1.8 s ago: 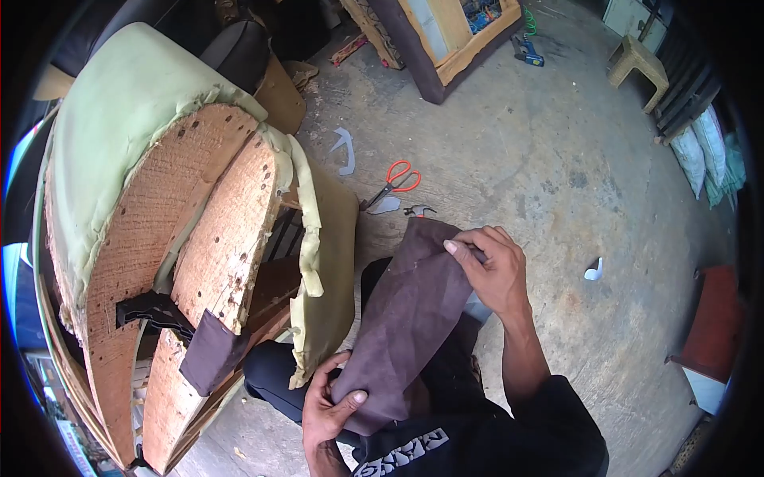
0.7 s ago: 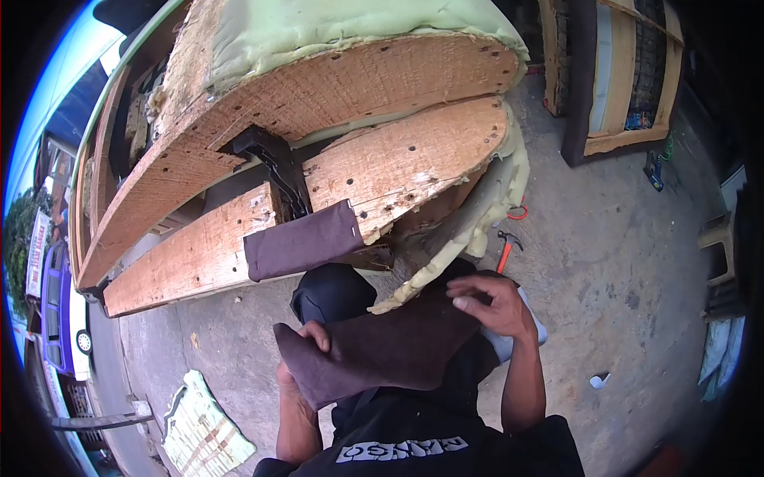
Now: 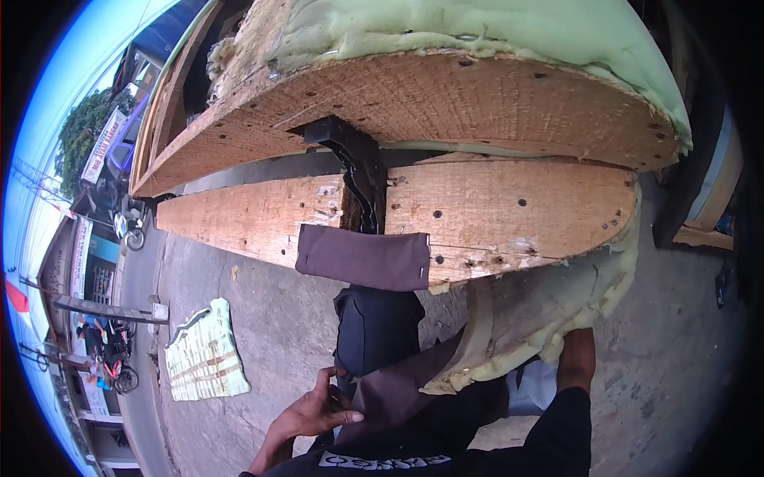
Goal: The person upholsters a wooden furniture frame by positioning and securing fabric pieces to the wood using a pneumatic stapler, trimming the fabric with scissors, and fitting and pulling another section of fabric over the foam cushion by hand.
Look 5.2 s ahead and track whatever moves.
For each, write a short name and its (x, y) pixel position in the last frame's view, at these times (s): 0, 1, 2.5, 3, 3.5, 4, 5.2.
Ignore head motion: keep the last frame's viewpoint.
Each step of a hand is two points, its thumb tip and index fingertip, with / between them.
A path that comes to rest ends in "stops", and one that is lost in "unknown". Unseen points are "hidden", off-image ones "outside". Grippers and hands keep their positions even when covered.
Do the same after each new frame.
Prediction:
long purple-brown fabric strip: (400, 391) (365, 345) (306, 341) (400, 348) (425, 333) (431, 326) (450, 343)
orange-handled scissors: hidden (513, 408) (396, 377) (484, 354) (520, 317) (457, 390) (401, 402)
left hand: (361, 417)/(338, 377) (302, 313)/(297, 283) (188, 305)/(186, 293) (284, 302)/(291, 287) (306, 312)/(303, 289) (378, 353)/(385, 323) (373, 359)/(393, 337)
right hand: (572, 307)/(582, 303) (500, 415)/(517, 404) (388, 378)/(391, 364) (456, 361)/(476, 346) (493, 323)/(509, 309) (425, 378)/(452, 372) (386, 406)/(389, 403)

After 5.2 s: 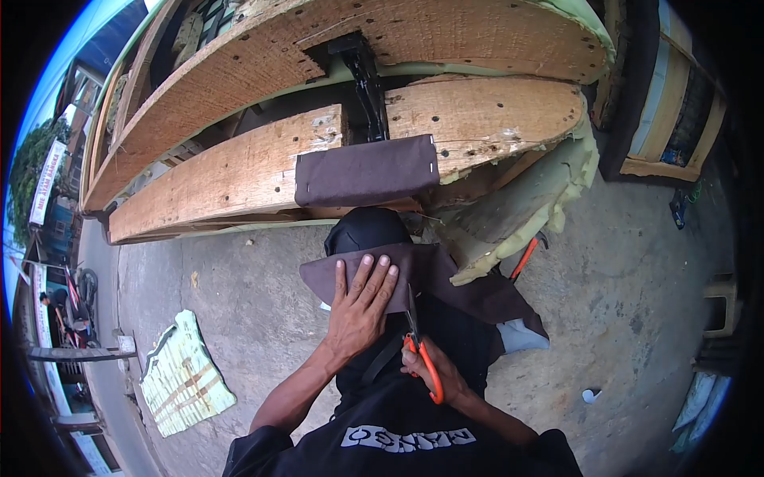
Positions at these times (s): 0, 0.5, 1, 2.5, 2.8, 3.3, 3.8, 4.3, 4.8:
long purple-brown fabric strip: (444, 280) (450, 282) (462, 288) (582, 347) (634, 231) (611, 230) stops
short purple fabric piece with pale backing: hidden hidden hidden hidden hidden hidden hidden (264, 189) (380, 187)
orange-handled scissors: (417, 346) (419, 336) (421, 323) (616, 300) (673, 185) (626, 241) stops
blue pneumatic stapler: (678, 210) (678, 210) (678, 210) (678, 210) (678, 210) (678, 210) (669, 225) (660, 228) (619, 235)
left hand: (377, 306)/(396, 271) (377, 305)/(391, 272) (380, 314)/(398, 285) (386, 184)/(355, 160) (359, 161)/(325, 156) (327, 140)/(311, 137) (248, 170)/(246, 163) (255, 185)/(263, 168) (352, 165)/(345, 151)
right hand: (404, 351)/(404, 351) (410, 339)/(408, 354) (410, 323)/(403, 341) (621, 285)/(629, 285) (673, 181)/(677, 185) (662, 212)/(663, 217) (671, 227)/(672, 226) (662, 245)/(661, 228) (624, 243)/(620, 230)

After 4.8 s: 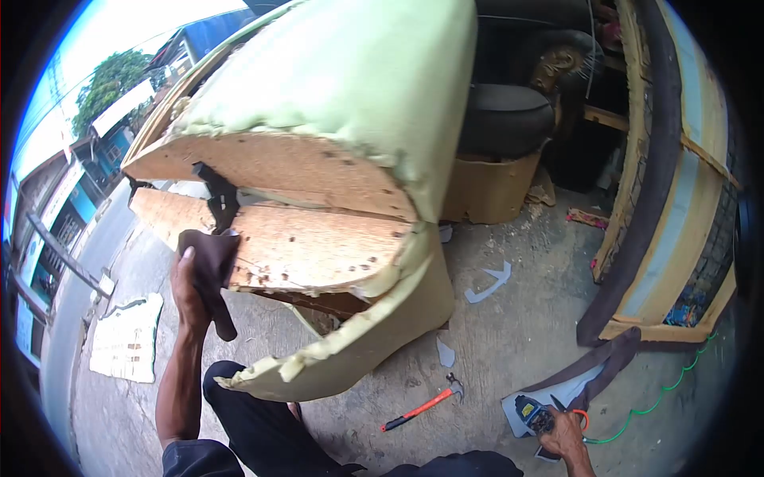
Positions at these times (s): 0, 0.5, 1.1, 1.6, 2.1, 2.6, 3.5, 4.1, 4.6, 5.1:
short purple fabric piece with pale backing: (211, 274) (160, 243) (184, 241) (169, 245) (187, 242) (182, 244) (189, 224) (189, 229) (174, 220) (185, 212)
blue pneumatic stapler: (540, 420) (241, 396) (215, 298) (199, 245) (185, 235) (191, 228) (203, 220) (179, 211) (181, 240) (185, 216)
green coiled air hose: (663, 396) (204, 430) (135, 304) (136, 284) (123, 274) (133, 317) (180, 315) (146, 273) (139, 317) (156, 294)
left hand: (187, 251)/(203, 240) (151, 217)/(172, 232) (182, 174)/(186, 164) (175, 194)/(162, 171) (187, 173)/(186, 162) (178, 163)/(173, 157) (177, 174)/(184, 172) (178, 172)/(186, 169) (174, 205)/(171, 188) (183, 269)/(182, 253)
right hand: (544, 429)/(548, 413) (249, 386)/(240, 354) (224, 326)/(215, 267) (213, 274)/(191, 220) (196, 262)/(178, 210) (197, 248)/(178, 198) (211, 239)/(187, 197) (183, 229)/(167, 195) (187, 261)/(170, 211) (189, 234)/(170, 177)

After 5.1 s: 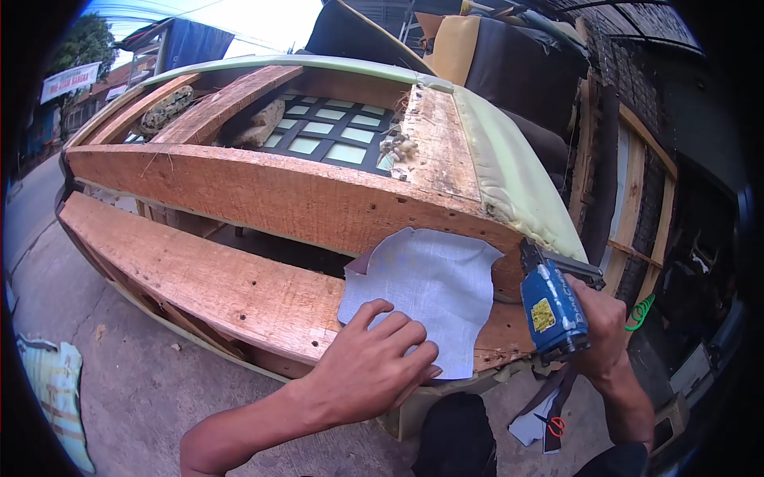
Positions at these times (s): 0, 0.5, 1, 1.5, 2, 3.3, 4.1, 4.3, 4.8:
short purple fabric piece with pale backing: (424, 298) (418, 303) (407, 306) (400, 308) (393, 303) (389, 302) (421, 303) (418, 300) (426, 301)
blue pneumatic stapler: (554, 304) (523, 319) (500, 289) (484, 296) (466, 288) (435, 283) (641, 343) (614, 367) (510, 417)
green coiled air hose: (640, 312) (661, 299) (654, 233) (647, 226) (635, 219) (590, 207) (639, 330) (641, 337) (617, 369)
left hand: (424, 370)/(429, 350) (452, 295)/(449, 250) (424, 300)/(438, 258) (419, 305)/(432, 262) (408, 301)/(421, 259) (398, 300)/(403, 261) (415, 321)/(413, 286) (427, 387)/(430, 351) (433, 384)/(438, 366)
right hand: (552, 317)/(564, 274) (553, 320)/(535, 289) (528, 278)/(522, 256) (515, 286)/(518, 271) (495, 284)/(497, 260) (459, 281)/(459, 252) (623, 356)/(632, 331) (608, 378)/(618, 365) (511, 424)/(515, 414)

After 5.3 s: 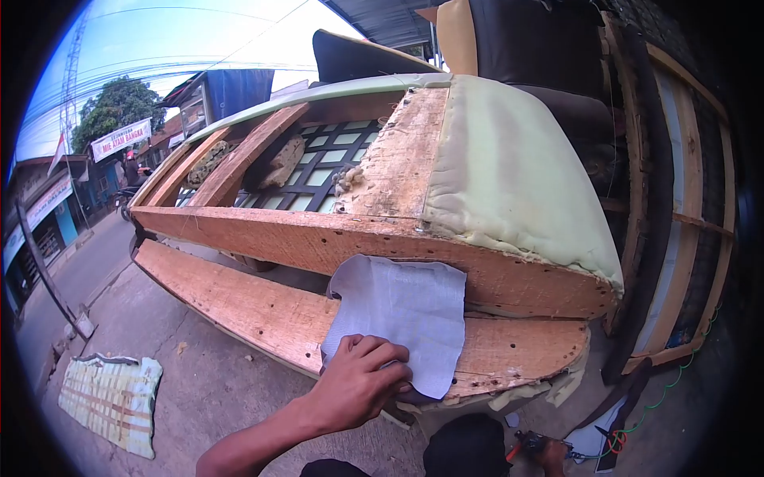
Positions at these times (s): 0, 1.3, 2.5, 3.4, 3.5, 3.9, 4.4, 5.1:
short purple fabric piece with pale backing: (398, 320) (395, 221) (414, 224) (405, 220) (403, 220) (392, 217) (393, 203) (393, 203)
blue pneumatic stapler: (534, 445) outside (481, 227) (447, 202) (466, 205) outside hidden hidden
green coiled air hose: (668, 388) (684, 405) outside (703, 254) (725, 299) hidden hidden hidden
left hand: (399, 392)/(406, 379) (436, 160)/(406, 161) (429, 152)/(424, 158) (417, 148)/(407, 154) (414, 146)/(406, 154) (402, 118)/(393, 130) outside/(599, 461) outside/(609, 454)
right hand: (536, 446)/(543, 439) outside (448, 285)/(462, 271) (427, 265)/(435, 268) (442, 280)/(457, 284) outside unknown

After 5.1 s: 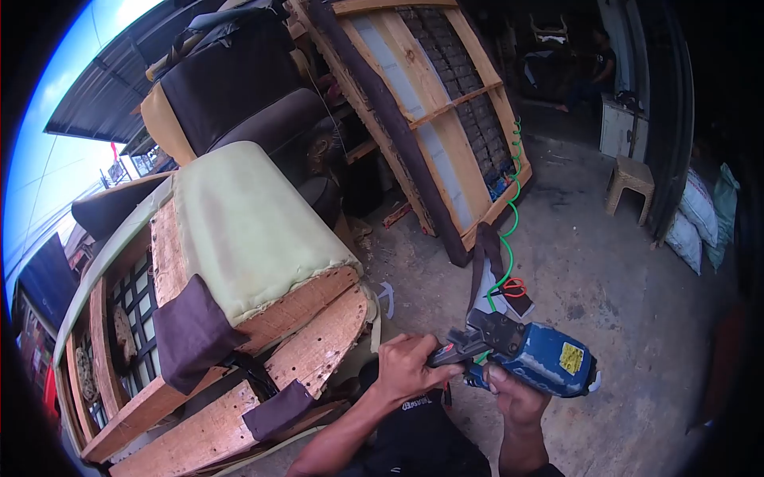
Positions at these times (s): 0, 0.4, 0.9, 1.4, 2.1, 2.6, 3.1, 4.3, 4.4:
blue pneumatic stapler: (531, 354) (490, 232) (442, 273) (414, 299) (457, 262) (457, 266) (486, 246) (379, 281) (374, 276)
green coiled air hose: (511, 221) (504, 164) (464, 185) (437, 186) (448, 200) (453, 197) (473, 195) (445, 169) (435, 186)
left hand: (460, 366)/(438, 346) (429, 328)/(413, 327) (415, 313)/(405, 305) (416, 327)/(417, 312) (423, 299)/(414, 293) (424, 299)/(414, 294) (414, 285)/(423, 295) outside outside
right hand: (486, 374)/(499, 352) (489, 237)/(482, 230) (343, 199)/(349, 199) (312, 204)/(311, 206) (524, 237)/(512, 228) (502, 244)/(490, 231) (546, 236)/(518, 229) (380, 310)/(388, 274) (377, 308)/(381, 273)

